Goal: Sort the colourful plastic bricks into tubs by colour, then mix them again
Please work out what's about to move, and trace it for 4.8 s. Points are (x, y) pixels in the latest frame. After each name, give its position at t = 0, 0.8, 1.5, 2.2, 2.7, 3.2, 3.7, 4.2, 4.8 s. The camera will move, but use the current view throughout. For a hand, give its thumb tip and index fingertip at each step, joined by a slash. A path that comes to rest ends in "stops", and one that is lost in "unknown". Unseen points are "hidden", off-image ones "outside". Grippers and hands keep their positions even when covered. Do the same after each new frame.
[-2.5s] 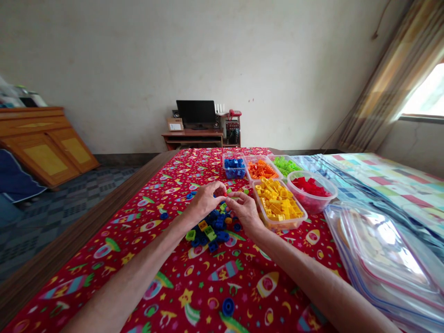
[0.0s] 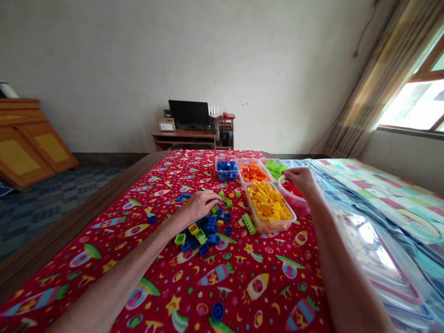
right hand: (281, 173)/(282, 179) (300, 185)/(302, 188) (299, 184)/(298, 189) (261, 169)/(261, 168) (259, 172)/(258, 174) (262, 172)/(260, 174) (263, 173)/(262, 176) (265, 172)/(263, 177) (288, 174)/(289, 180)

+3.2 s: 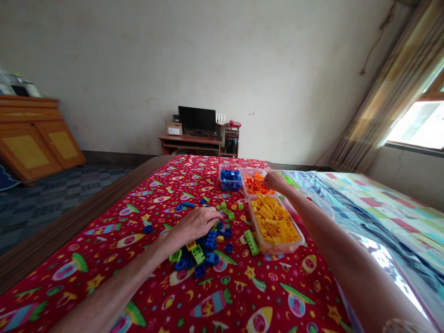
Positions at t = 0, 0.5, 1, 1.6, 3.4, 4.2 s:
left hand: (216, 219)/(222, 222) (215, 219)/(222, 222) (216, 220)/(220, 223) (217, 220)/(221, 224) (190, 218)/(194, 209) (188, 217)/(200, 211)
right hand: (267, 184)/(265, 186) (269, 185)/(267, 188) (271, 185)/(268, 189) (296, 189)/(297, 195) unknown

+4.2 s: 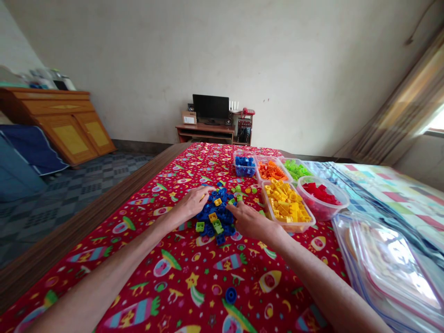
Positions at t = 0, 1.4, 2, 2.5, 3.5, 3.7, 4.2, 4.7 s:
yellow square brick: (213, 217) (204, 205) (178, 192) (183, 191) (227, 208) (235, 196) hidden hidden
small yellow brick: (218, 202) (207, 205) hidden hidden hidden (238, 194) hidden hidden
left hand: (208, 195)/(217, 191) (207, 207)/(206, 210) (189, 196)/(177, 200) (196, 194)/(184, 200) (225, 197)/(232, 187) (222, 196)/(229, 180) (224, 199)/(230, 193) (224, 201)/(231, 198)
right hand: (240, 221)/(226, 212) (244, 192)/(240, 192) (251, 195)/(247, 197) unknown

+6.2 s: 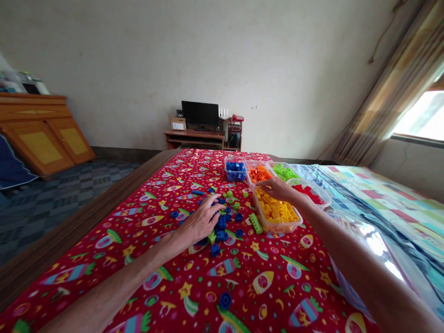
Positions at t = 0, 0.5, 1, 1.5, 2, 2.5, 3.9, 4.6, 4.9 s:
left hand: (217, 212)/(225, 210) (218, 214)/(225, 211) (218, 216)/(226, 214) (219, 216)/(226, 215) (218, 216)/(227, 215) (218, 217)/(227, 216) (218, 218)/(227, 216) (189, 199)/(194, 198) (197, 204)/(203, 204)
right hand: (263, 188)/(255, 190) (263, 192)/(256, 190) (280, 208)/(280, 214) (279, 213)/(279, 219) (271, 214)/(267, 199) (269, 203)/(265, 192) (256, 202)/(251, 197) (247, 230)/(237, 215) (242, 213)/(231, 204)

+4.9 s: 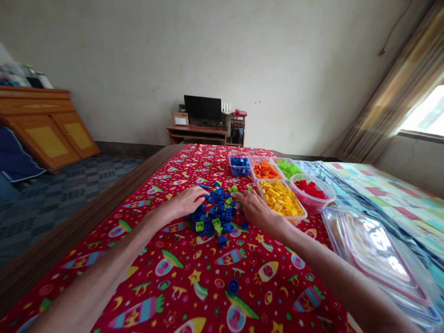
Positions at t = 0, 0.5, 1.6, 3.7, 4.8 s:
long green brick: hidden hidden hidden (226, 204) (285, 152)
green square brick: (200, 227) hidden (210, 194) (222, 203) (283, 151)
green rectangular brick: (218, 226) (217, 224) (212, 195) (225, 199) (285, 151)
left hand: (203, 197)/(209, 197) (216, 228)/(214, 219) (211, 198)/(209, 194) (218, 191)/(226, 188) (215, 204)/(221, 201)
right hand: (247, 207)/(236, 197) (240, 199)/(235, 196) (224, 207)/(222, 201) (222, 184)/(220, 191) (279, 144)/(281, 146)

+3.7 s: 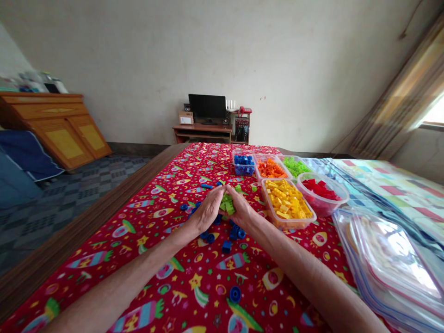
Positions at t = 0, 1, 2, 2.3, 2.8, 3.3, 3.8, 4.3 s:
long green brick: (228, 205) (292, 149) hidden hidden hidden hidden hidden hidden
green square brick: (225, 203) (290, 148) hidden hidden hidden hidden hidden hidden
green rectangular brick: (226, 201) (292, 149) hidden hidden hidden hidden hidden hidden
small green brick: hidden (224, 202) (224, 202) (224, 202) (224, 202) (224, 202) (216, 199) (208, 196)
left hand: (220, 192)/(228, 188) (218, 204)/(224, 202) (216, 204)/(225, 202) (215, 202)/(223, 195) (219, 206)/(221, 198) (212, 197)/(222, 192) (222, 207)/(226, 206) (211, 198)/(214, 199)
right hand: (225, 184)/(222, 192) (285, 140)/(288, 143) (250, 169)/(251, 171) (233, 190)/(230, 190) (231, 190)/(227, 190) (240, 180)/(236, 186) (240, 196)/(236, 197) (237, 197)/(236, 191)

